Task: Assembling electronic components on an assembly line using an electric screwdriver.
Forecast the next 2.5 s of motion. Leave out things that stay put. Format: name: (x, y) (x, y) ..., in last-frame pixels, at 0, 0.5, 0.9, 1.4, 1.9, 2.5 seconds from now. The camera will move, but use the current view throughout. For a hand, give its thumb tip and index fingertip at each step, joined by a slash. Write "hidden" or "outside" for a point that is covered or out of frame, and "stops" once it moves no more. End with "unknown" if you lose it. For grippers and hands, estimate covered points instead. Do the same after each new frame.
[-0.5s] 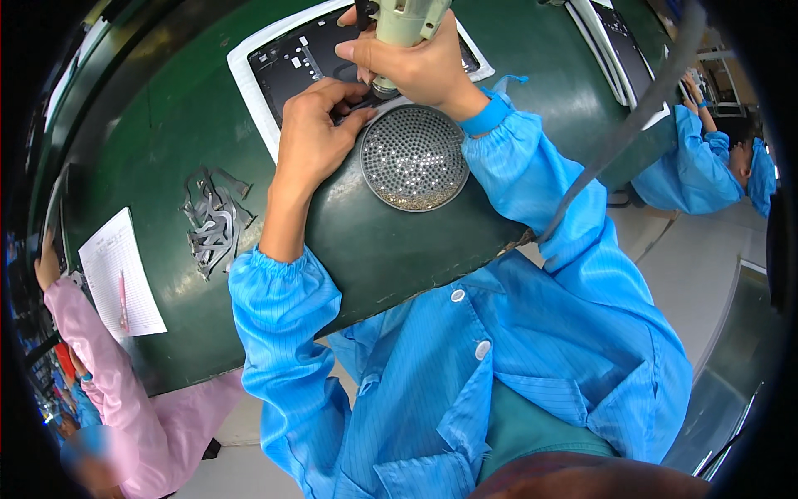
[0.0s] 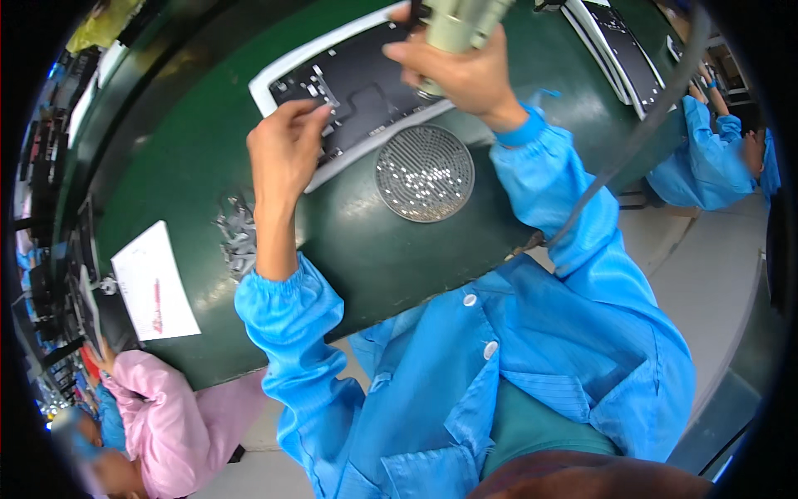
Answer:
pale green electric screwdriver: (454, 30) (605, 6) outside outside outside outside
black panel on white foam sheet: (364, 90) (358, 41) outside stops
black panel on white foam sheet: (626, 52) (626, 52) (626, 52) (626, 52) (626, 52) (633, 73)
left hand: (337, 113)/(320, 113) (249, 97)/(240, 116) (170, 52)/(134, 65) unknown
right hand: (395, 52)/(398, 23) (467, 74)/(473, 35) (454, 83)/(461, 52) (465, 82)/(482, 42) (649, 114)/(647, 138) (632, 123)/(631, 123)

